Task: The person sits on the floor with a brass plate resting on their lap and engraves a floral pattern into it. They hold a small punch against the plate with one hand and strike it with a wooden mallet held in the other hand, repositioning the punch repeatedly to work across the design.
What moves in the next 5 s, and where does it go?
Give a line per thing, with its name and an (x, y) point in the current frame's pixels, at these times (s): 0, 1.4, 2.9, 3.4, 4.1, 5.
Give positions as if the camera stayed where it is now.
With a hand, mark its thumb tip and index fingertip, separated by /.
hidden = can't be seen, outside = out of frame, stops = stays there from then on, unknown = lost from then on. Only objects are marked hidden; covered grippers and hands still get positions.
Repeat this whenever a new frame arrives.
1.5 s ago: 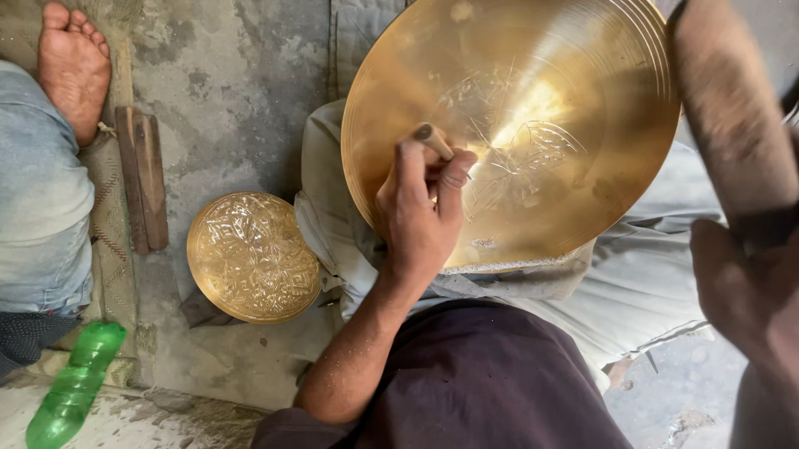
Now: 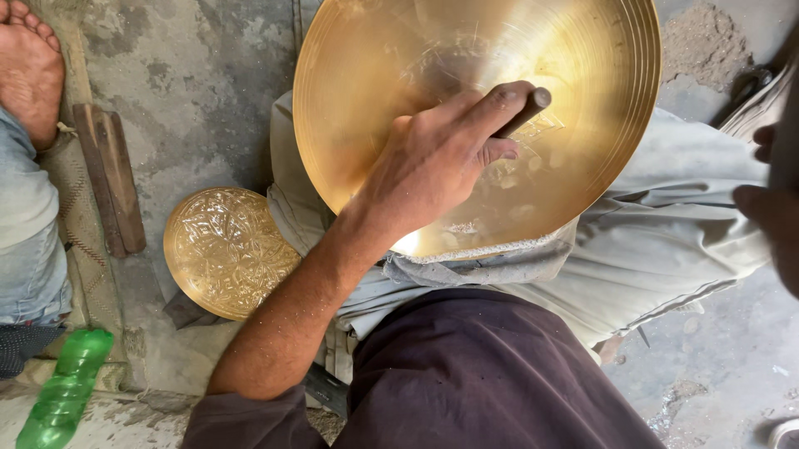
small metal punch: (518, 115) hidden (500, 98) (468, 104) (438, 112) hidden
flat wooden mallet stick: (787, 156) (446, 96) (721, 118) (703, 128) (664, 53) (469, 111)
left hand: (517, 151)/(525, 90) (424, 161)/(402, 159) (499, 129)/(503, 64) (476, 139)/(470, 74) (456, 137)/(438, 92) (404, 162)/(390, 176)
right hand: (756, 174)/(782, 136) (596, 109)/(510, 3) (744, 169)/(772, 92) (726, 187)/(718, 137) (690, 100)/(645, 24) (501, 104)/(481, 29)

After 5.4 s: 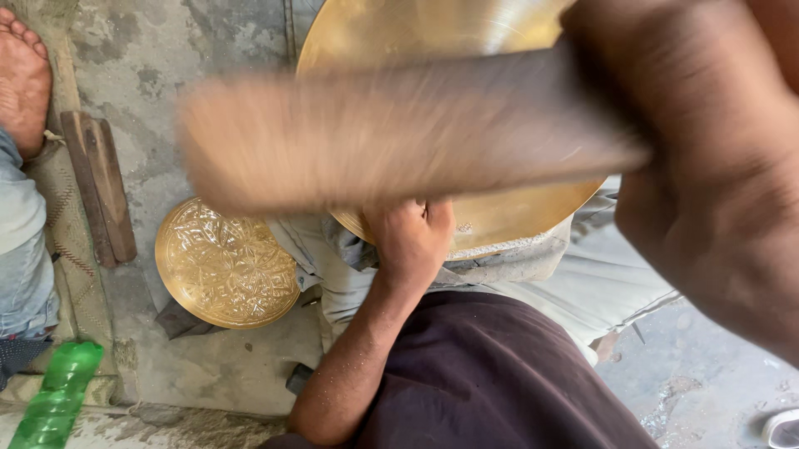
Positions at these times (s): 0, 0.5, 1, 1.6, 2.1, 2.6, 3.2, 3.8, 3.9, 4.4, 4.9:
small metal punch: hidden (493, 121) (569, 167) (305, 178) (408, 101) (532, 69) (534, 99) (527, 118) (531, 124) (460, 120) (445, 127)
flat wooden mallet stick: (524, 118) (718, 97) (708, 232) (685, 239) (705, 165) outside (777, 107) (780, 176) (732, 109) (761, 25) (587, 81)
left hand: (453, 166)/(431, 167) (503, 154)/(488, 120) (534, 172)/(563, 155) (352, 175)/(317, 164) (451, 128)/(424, 87) (525, 113)/(533, 31) (540, 122)/(542, 63) (523, 154)/(533, 97) (519, 155)/(532, 101) (483, 144)/(457, 102) (444, 170)/(421, 191)
right hand: (584, 100)/(573, 41) (742, 155)/(725, 87) (668, 242)/(698, 215) (694, 150)/(641, 89) (767, 200)/(703, 120) (781, 147)/outside outside (762, 154)/(759, 105) (758, 150)/(752, 102) (717, 93)/(703, 17) (625, 108)/outside

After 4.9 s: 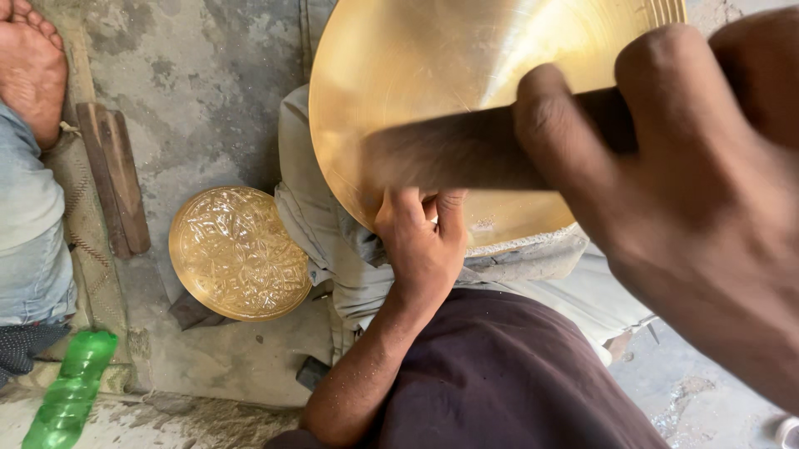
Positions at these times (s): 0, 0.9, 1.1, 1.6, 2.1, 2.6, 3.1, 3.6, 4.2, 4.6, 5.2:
small metal punch: (461, 150) (440, 157) (476, 141) (534, 153) (538, 150) (492, 130) (420, 148) (440, 160) (526, 160) (509, 172) (464, 183)
flat wooden mallet stick: (574, 137) (608, 100) (694, 96) (687, 202) (616, 268) (734, 137) (704, 138) (622, 118) (670, 206) (645, 223) (617, 250)
left hand: (458, 184)/(437, 202) (477, 171)/(453, 164) (503, 162)/(472, 142) (519, 180)/(522, 154) (515, 168)/(521, 150) (496, 157)/(496, 109) (456, 158)/(429, 156) (465, 169)/(441, 158) (508, 179)/(530, 141) (495, 189)/(510, 154) (476, 202)/(465, 171)
right hand: (603, 157)/(549, 70) (665, 132)/(650, 18) (736, 103)/(736, 9) (682, 236)/(725, 178) (613, 282)/(631, 242) (697, 186)/(776, 124) (729, 181)/(752, 119) (674, 134)/(670, 64) (680, 216)/(702, 194) (660, 251)/(676, 216) (625, 305)/(681, 277)

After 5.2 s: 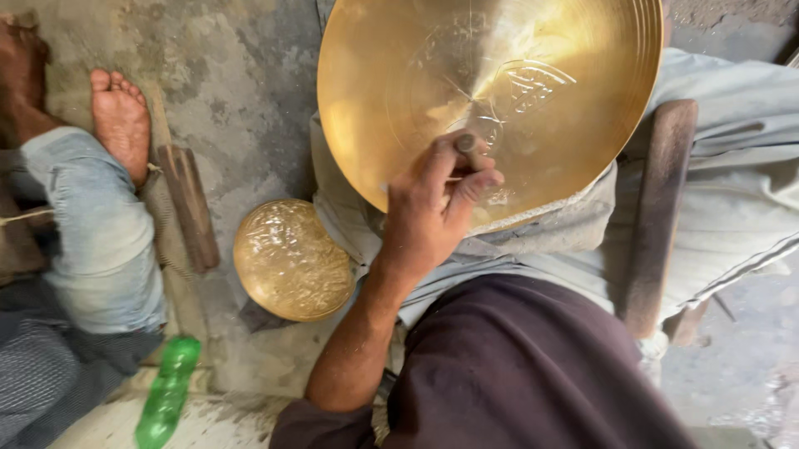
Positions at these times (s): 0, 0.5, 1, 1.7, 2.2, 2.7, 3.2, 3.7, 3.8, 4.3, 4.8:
small metal punch: (474, 156) (444, 134) (447, 113) (486, 102) (452, 104) (461, 101) (428, 81) (434, 72) (446, 69) (529, 81) (529, 75)
flat wooden mallet stick: (658, 218) (658, 218) (658, 218) (792, 40) (631, 10) (689, 51) outside outside outside (705, 144) (677, 206)
left hand: (489, 173)/(474, 145) (467, 148)/(449, 123) (473, 131)/(449, 98) (500, 128)/(484, 91) (478, 120)/(454, 99) (485, 123)/(457, 105) (458, 88)/(431, 83) (469, 87)/(442, 87) (478, 83)/(449, 78) (512, 102)/(536, 64) (510, 108)/(537, 71)
right hand: (677, 273)/(741, 236) (685, 235)/(767, 191) (679, 229)/(783, 180) (690, 148)/(748, 91) (674, 57)/outside (693, 67)/outside (773, 12)/outside outside (697, 6)/outside (690, 163)/(719, 85) (631, 222)/(697, 173)

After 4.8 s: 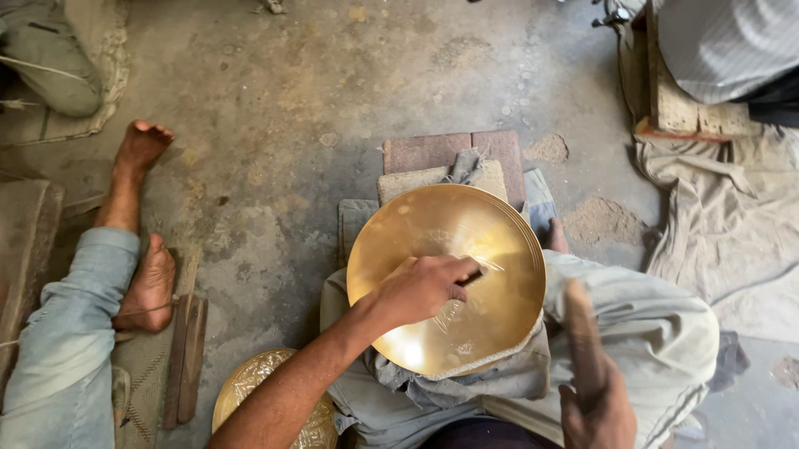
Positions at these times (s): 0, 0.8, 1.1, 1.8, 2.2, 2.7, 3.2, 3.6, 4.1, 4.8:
small metal punch: (471, 277) (438, 271) (422, 279) (423, 279) (449, 278) (488, 319) (471, 290) (483, 303) (434, 282) (428, 284)
flat wooden mallet stick: (591, 374) (553, 266) (564, 262) (564, 251) (582, 289) (590, 385) (604, 392) (591, 348) (542, 273) (547, 278)
left hand: (461, 295)/(475, 276) (448, 287)/(439, 267) (438, 284)/(421, 279) (443, 291)/(425, 286) (457, 298)/(448, 278) (461, 318)/(491, 313) (463, 304)/(468, 284) (458, 313)/(482, 295) (446, 296)/(433, 279) (442, 292)/(428, 283)
right hand: (564, 388)/(597, 350) (563, 276)/(546, 240) (554, 263)/(516, 229) (546, 248)/(520, 217) (578, 285)/(565, 253) (567, 403)/(595, 367) (579, 407)/(615, 372) (581, 373)/(611, 339) (571, 291)/(544, 250) (559, 279)/(525, 236)

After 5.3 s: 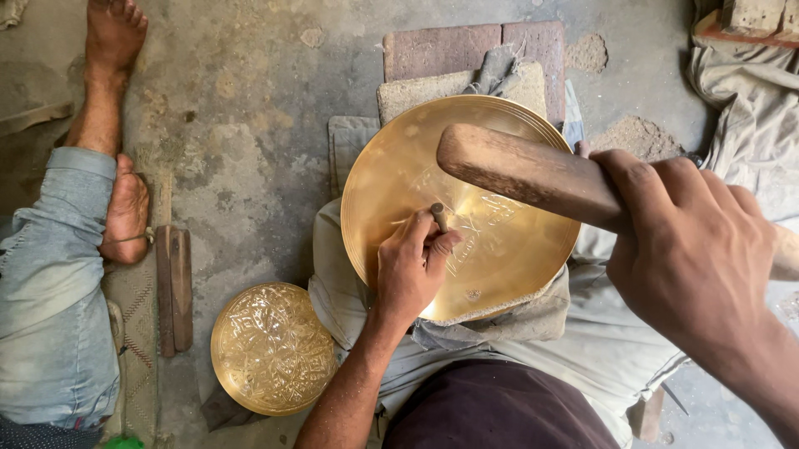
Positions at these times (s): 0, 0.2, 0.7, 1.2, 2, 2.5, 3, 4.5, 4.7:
small metal punch: (442, 220) (440, 222) (464, 225) (509, 255) (501, 239) (463, 228) (423, 257) (419, 235) (423, 224)
flat wooden mallet stick: (618, 202) (596, 185) (624, 234) (614, 308) (669, 299) (602, 229) (557, 224) (595, 194) (594, 185)
left hand: (460, 232)/(442, 221) (459, 233)/(444, 220) (476, 244)/(463, 221) (481, 260)/(511, 252) (479, 254)/(500, 232) (468, 241)/(460, 218) (451, 237)/(431, 238) (443, 227)/(428, 231) (447, 228)/(435, 226)
right hand: (631, 206)/(607, 157) (602, 205)/(583, 152) (634, 233)/(623, 195) (601, 336)/(625, 296) (607, 327)/(653, 305) (624, 242)/(606, 201) (591, 225)/(546, 174) (539, 190)/(521, 152) (545, 175)/(521, 136)

